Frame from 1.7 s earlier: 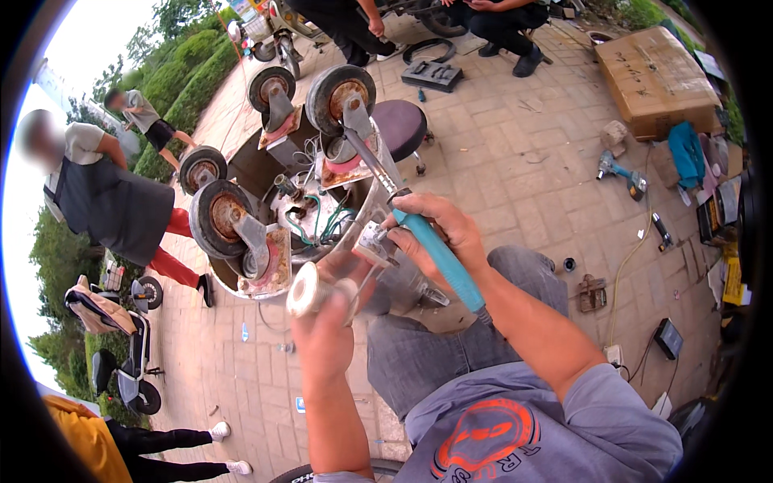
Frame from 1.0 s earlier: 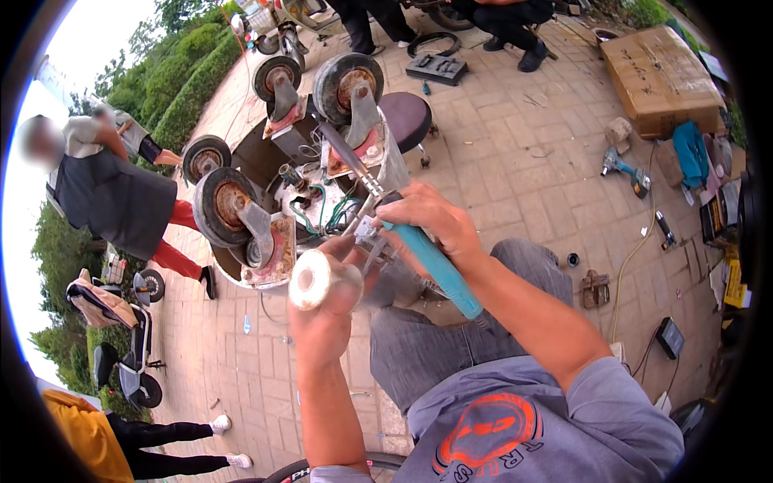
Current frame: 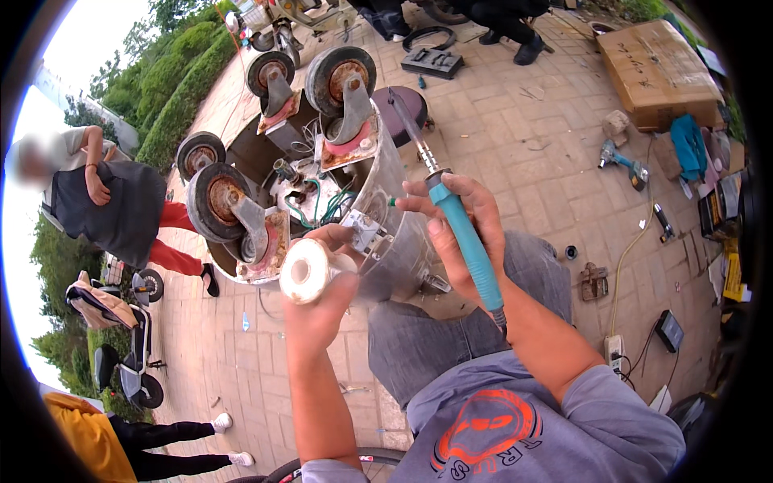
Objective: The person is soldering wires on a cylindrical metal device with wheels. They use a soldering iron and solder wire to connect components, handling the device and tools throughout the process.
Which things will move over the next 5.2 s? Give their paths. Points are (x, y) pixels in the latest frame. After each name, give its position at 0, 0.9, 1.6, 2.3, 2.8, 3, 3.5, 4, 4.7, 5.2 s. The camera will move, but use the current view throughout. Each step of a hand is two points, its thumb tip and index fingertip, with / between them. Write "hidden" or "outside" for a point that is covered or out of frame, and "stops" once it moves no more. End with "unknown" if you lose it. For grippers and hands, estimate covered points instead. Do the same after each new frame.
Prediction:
teal soldering iron: (442, 196) (504, 307) (481, 318) (477, 322) stops
white spool of solder wire: (313, 270) (298, 274) (299, 274) (298, 274) (293, 273) stops
small metal switch with terminals: (366, 234) (351, 238) stops
left hand: (353, 274)/(333, 247) (336, 274)/(313, 247) (334, 274)/(311, 244) (336, 277)/(311, 245) (334, 272)/(306, 241) (333, 274)/(305, 247) (333, 272)/(308, 240) (333, 275)/(305, 240) (333, 275)/(303, 250) (330, 276)/(302, 250)
right hand: (433, 223)/(442, 175) (499, 327)/(510, 290) (476, 334)/(475, 322) (477, 341)/(464, 336) (478, 341)/(462, 345) stops

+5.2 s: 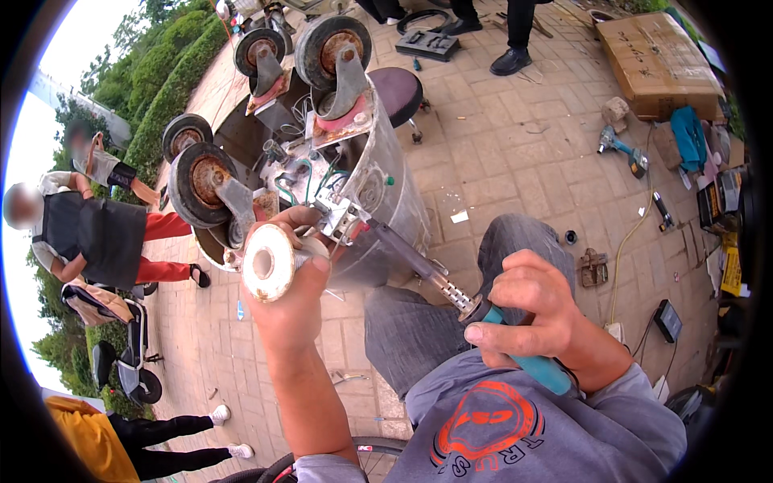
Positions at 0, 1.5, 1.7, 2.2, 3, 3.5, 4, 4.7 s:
teal soldering iron: (482, 314) (482, 316) (483, 316) (484, 316) (486, 317) (485, 318) (493, 322) (497, 330)
left hand: (325, 261)/(293, 233) (329, 264)/(294, 235) (328, 264)/(294, 232) (328, 264)/(294, 232) (328, 261)/(294, 217) (330, 262)/(296, 225) (322, 265)/(291, 238) (321, 269)/(295, 237)
right hand: (481, 334)/(467, 335) (475, 342)/(465, 337) (475, 341)/(465, 336) (476, 338)/(465, 339) (477, 344)/(467, 340) (477, 344)/(468, 341) (479, 352)/(475, 342) (484, 361)/(480, 353)

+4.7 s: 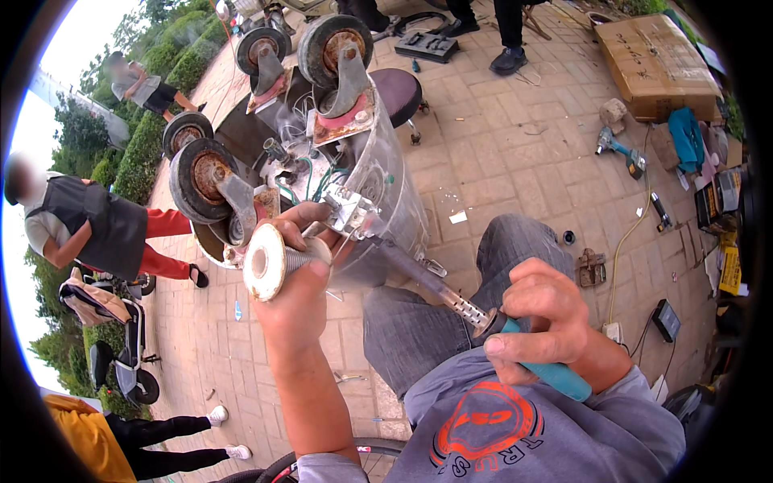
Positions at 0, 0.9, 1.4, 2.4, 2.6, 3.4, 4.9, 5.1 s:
teal soldering iron: (498, 326) (498, 324) (515, 304) (493, 315) (495, 316) (496, 313) (488, 318) (495, 320)
small metal switch with terminals: (351, 213) (353, 210) (350, 211) (346, 214) (345, 215) (345, 215) (334, 221) (333, 221)
right hand: (484, 357)/(480, 348) (482, 360)/(479, 345) (499, 329)/(501, 322) (479, 350)/(476, 337) (480, 352)/(477, 339) (483, 346)/(478, 332) (482, 347)/(470, 339) (484, 350)/(474, 340)

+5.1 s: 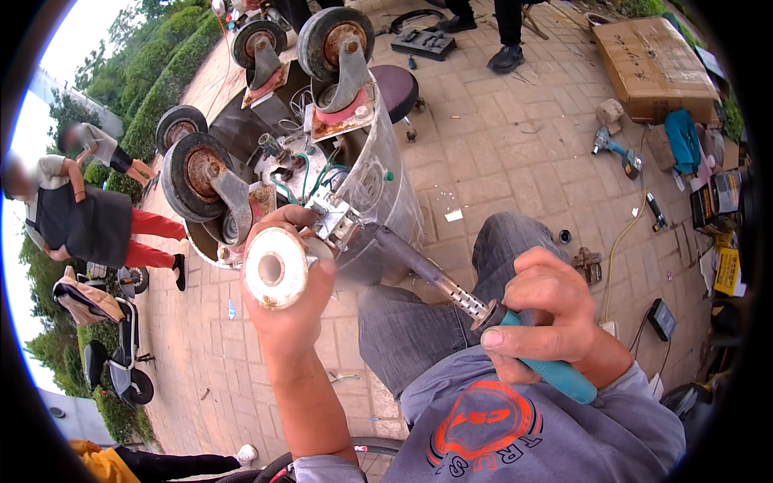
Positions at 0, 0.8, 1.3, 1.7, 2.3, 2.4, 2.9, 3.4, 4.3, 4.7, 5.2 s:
teal soldering iron: (498, 320) (499, 323) (558, 232) (645, 210) (617, 244) (612, 256) (592, 277) (598, 234) (636, 180) (645, 202) (616, 278)
white spool of solder wire: (281, 267) (281, 268) (313, 277) (303, 338) (415, 260) (422, 248) (442, 275) (453, 278) (464, 274) (464, 274) hidden
small metal switch with terminals: (332, 220) (335, 221) (354, 227) stops
green electrical wires: (318, 182) (318, 182) (318, 182) (318, 182) (318, 182) (318, 182) (318, 182) (318, 182) (331, 180) (337, 179) hidden
left hand: (331, 266)/(295, 229) (323, 269)/(295, 244) (352, 276)/(325, 252) (345, 323)/(324, 301) (429, 265)/(424, 251) (438, 256)/(431, 242) (448, 277)/(437, 271) (458, 271)/(444, 263) (342, 164)/(328, 152) (330, 161)/(327, 150) (297, 173)/(289, 170)
right hand: (486, 350)/(477, 341) (485, 348)/(481, 343) (546, 252)/(561, 222) (636, 210)/(641, 200) (612, 259)/(611, 250) (607, 270)/(610, 266) (584, 287)/(593, 284) (594, 248)/(602, 235) (630, 216)/(637, 189) (635, 226)/(647, 213) (614, 280)/(620, 278)

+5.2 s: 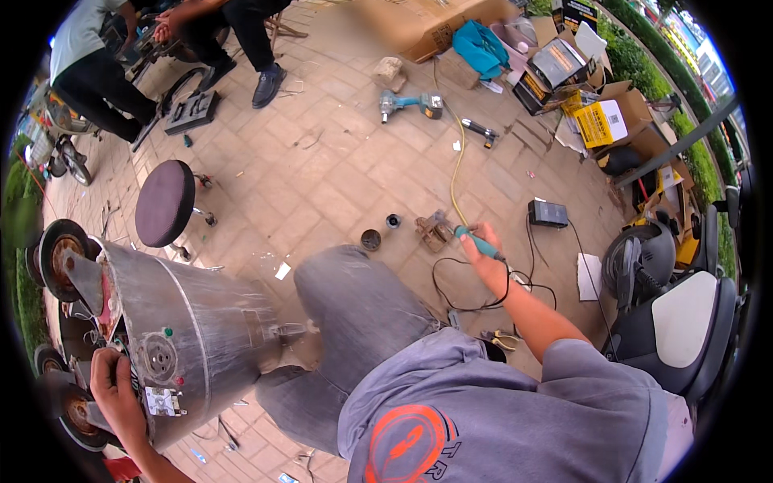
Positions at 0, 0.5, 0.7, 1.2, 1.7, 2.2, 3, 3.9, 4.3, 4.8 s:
teal soldering iron: (463, 233) (395, 246) (391, 242) (389, 240) (394, 237) (403, 230) (161, 300) (368, 199) (390, 224) (366, 191)
white spool of solder wire: hidden hidden hidden (317, 322) (316, 322) (246, 417) (88, 403) (255, 424) (310, 347) (315, 350)
round tin of dark flux: (371, 239) (371, 239) (371, 239) (371, 239) (371, 239) (371, 239) (371, 239) (371, 239) (376, 241) (351, 214)
left hand: (122, 363)/(116, 365) (116, 438)/(114, 418) (291, 429)/(293, 413) (322, 328)/(309, 318) (325, 329)/(307, 319) (272, 426)/(244, 395) (107, 382)/(94, 369) (275, 433)/(252, 413) (322, 349)/(310, 346) (322, 347)/(314, 344)
right hand: (461, 237)/(468, 229) (394, 250)/(394, 242) (393, 246)/(393, 238) (389, 245)/(390, 237) (396, 242)/(397, 235) (405, 230)/(406, 228) (152, 278)/(163, 266) (360, 225)/(360, 204) (377, 258)/(378, 231) (354, 234)/(356, 201)

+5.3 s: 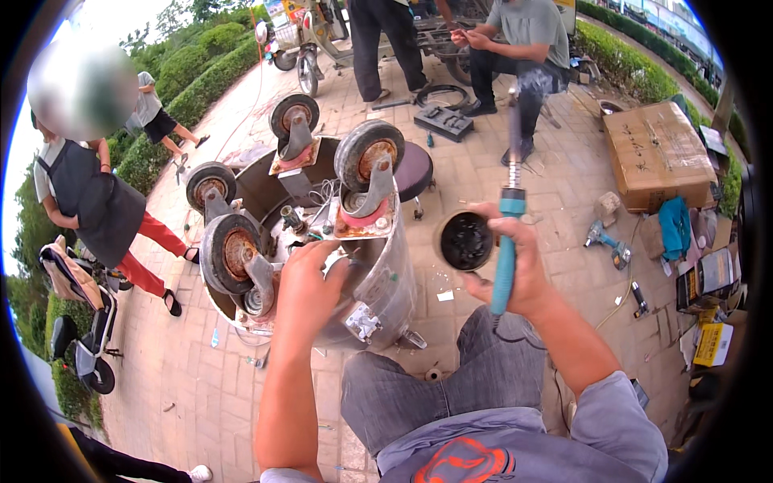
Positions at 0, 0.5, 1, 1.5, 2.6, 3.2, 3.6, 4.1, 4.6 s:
teal soldering iron: (512, 205) (439, 207) (396, 204) (364, 214) (386, 222) (403, 214) (396, 227) (570, 246) (516, 295)
round tin of dark flux: (465, 240) (402, 244) (376, 234) (353, 246) (357, 248) (375, 247) (369, 251) (542, 250) (496, 302)
green electrical wires: (336, 261) (363, 265) (356, 260) (360, 267) (362, 272) (355, 275) (346, 267) (328, 254) (310, 275)
left hand: (340, 262)/(334, 242) (354, 267)/(355, 255) (347, 261)/(346, 249) (344, 253)/(342, 244) (345, 257)/(342, 247) (342, 257)/(339, 248) (340, 259)/(335, 251) (329, 261)/(330, 250) (293, 270)/(295, 261)
right hand: (464, 276)/(490, 224) (415, 274)/(413, 231) (402, 253)/(373, 230) (381, 250)/(347, 239) (392, 259)/(356, 252) (396, 271)/(372, 239) (390, 275)/(374, 244) (532, 265)/(562, 244) (492, 316)/(504, 298)

